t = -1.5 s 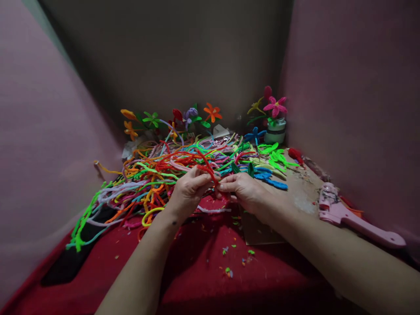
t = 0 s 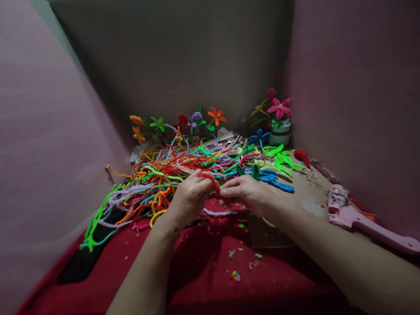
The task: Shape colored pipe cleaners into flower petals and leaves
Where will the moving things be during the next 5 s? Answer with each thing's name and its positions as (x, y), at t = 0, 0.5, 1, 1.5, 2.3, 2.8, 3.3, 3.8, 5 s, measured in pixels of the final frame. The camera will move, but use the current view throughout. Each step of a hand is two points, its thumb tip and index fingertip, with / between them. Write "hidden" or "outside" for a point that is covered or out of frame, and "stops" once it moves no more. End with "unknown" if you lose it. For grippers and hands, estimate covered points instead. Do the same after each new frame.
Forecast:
left hand: (215, 188)/(218, 192) (217, 190)/(221, 194) (217, 194)/(213, 199) (211, 183)/(210, 183) (219, 193)/(218, 196) (216, 185)/(214, 191) (216, 189)/(218, 195) (215, 190)/(212, 199) (218, 180)/(220, 182)

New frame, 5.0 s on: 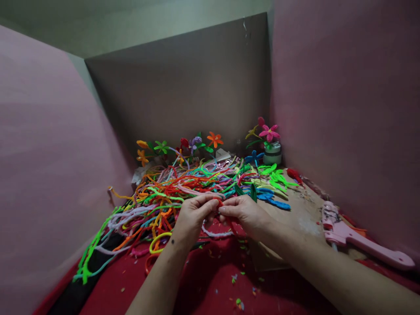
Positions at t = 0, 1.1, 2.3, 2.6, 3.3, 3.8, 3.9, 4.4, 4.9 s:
red pipe cleaner: (219, 202) (219, 218) (228, 210) (228, 209) (230, 205) (232, 207) (230, 208) (226, 207) (224, 205)
left hand: (219, 201)/(220, 202) (222, 203)/(218, 211) (229, 211)/(223, 219) (234, 214)/(229, 216) (222, 219)/(226, 205) (227, 212)/(237, 213) (225, 208)/(232, 204) (220, 206)/(223, 206) (221, 213)/(222, 212)
right hand: (219, 212)/(220, 220) (220, 216)/(223, 222) (223, 204)/(227, 204) (228, 198)/(234, 200) (229, 196)/(233, 196) (228, 201)/(232, 201) (226, 202)/(230, 203) (225, 206)/(226, 209) (224, 212)/(223, 209)

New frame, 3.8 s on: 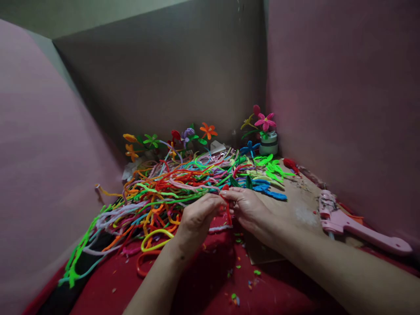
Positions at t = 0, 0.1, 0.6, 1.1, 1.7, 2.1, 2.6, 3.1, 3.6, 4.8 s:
red pipe cleaner: (226, 201) (224, 202) (219, 201) (217, 200) (216, 201) (219, 198) (215, 202) (220, 200) (217, 198) (219, 205)
left hand: (219, 206)/(230, 208) (217, 203)/(225, 198) (213, 201)/(216, 200) (214, 207)/(215, 207) (213, 209)/(213, 206) (216, 202)/(215, 201) (212, 209)/(213, 213) (216, 211)/(220, 208) (216, 201)/(213, 204) (217, 223)/(222, 200)
right hand: (221, 195)/(226, 195) (219, 196)/(224, 196) (218, 200)/(219, 203) (217, 207)/(216, 204) (217, 208)/(216, 205) (221, 204)/(217, 201) (219, 208)/(214, 205) (218, 207)/(216, 205) (218, 204)/(216, 201) (218, 198)/(222, 195)

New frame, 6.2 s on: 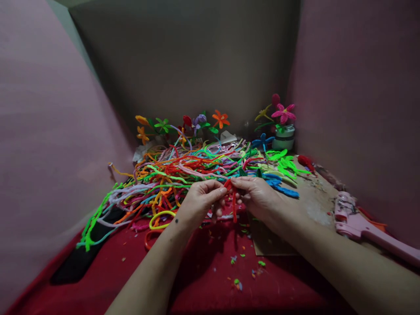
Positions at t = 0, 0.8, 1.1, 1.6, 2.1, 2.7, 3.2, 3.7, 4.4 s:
red pipe cleaner: (230, 188) (221, 180) (221, 180) (223, 180) (223, 180) (226, 179) (231, 191) (231, 190) (229, 187)
left hand: (229, 189)/(226, 197) (223, 183)/(220, 185) (224, 185)/(221, 185) (227, 188)/(223, 188) (226, 188)/(223, 189) (227, 187)/(227, 185) (232, 193)/(229, 194) (224, 197)/(226, 192) (232, 192)/(230, 199)
right hand: (229, 181)/(231, 186) (221, 194)/(224, 201) (224, 190)/(226, 193) (228, 180)/(233, 183) (226, 181)/(231, 184) (229, 183)/(229, 183) (230, 180)/(229, 184) stops

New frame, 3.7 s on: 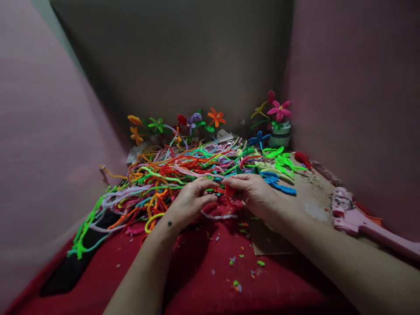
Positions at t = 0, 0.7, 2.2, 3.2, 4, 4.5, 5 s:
red pipe cleaner: (228, 190) (226, 187) (218, 189) (224, 186) (228, 182) (226, 181) (217, 187)
left hand: (221, 197)/(223, 192) (229, 192)/(228, 199) (220, 185)/(219, 187) (223, 197)/(222, 203) (232, 193)/(230, 197) (224, 185)/(221, 192) (220, 189)/(220, 192)
right hand: (225, 181)/(226, 186) (227, 179)/(228, 184) (217, 198)/(219, 206) (221, 192)/(229, 198) (224, 185)/(225, 187) (223, 184)/(228, 191) (219, 195)/(220, 201)

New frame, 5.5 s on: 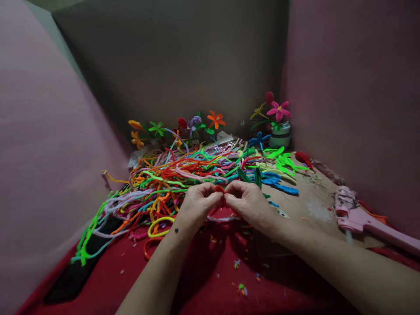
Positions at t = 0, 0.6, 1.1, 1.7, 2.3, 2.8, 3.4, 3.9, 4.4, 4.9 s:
red pipe cleaner: (220, 190) (223, 194) (222, 192) (222, 192) (225, 197) (224, 191) (223, 197) (223, 198) (225, 188) (231, 179)
left hand: (223, 196)/(222, 201) (223, 197)/(221, 206) (224, 196)/(220, 205) (225, 190)/(218, 199) (223, 190)/(224, 193) (221, 185)/(223, 185) (225, 190)/(225, 191) (225, 191)/(224, 192) (222, 186)/(221, 190) (220, 183)/(218, 181)
right hand: (226, 197)/(224, 200) (229, 199)/(232, 204) (228, 200)/(232, 206) (224, 200)/(227, 206) (224, 204)/(229, 209) (223, 199)/(229, 205) (222, 204)/(230, 209) (222, 207)/(228, 213) (223, 195)/(228, 202) (229, 181)/(228, 179)

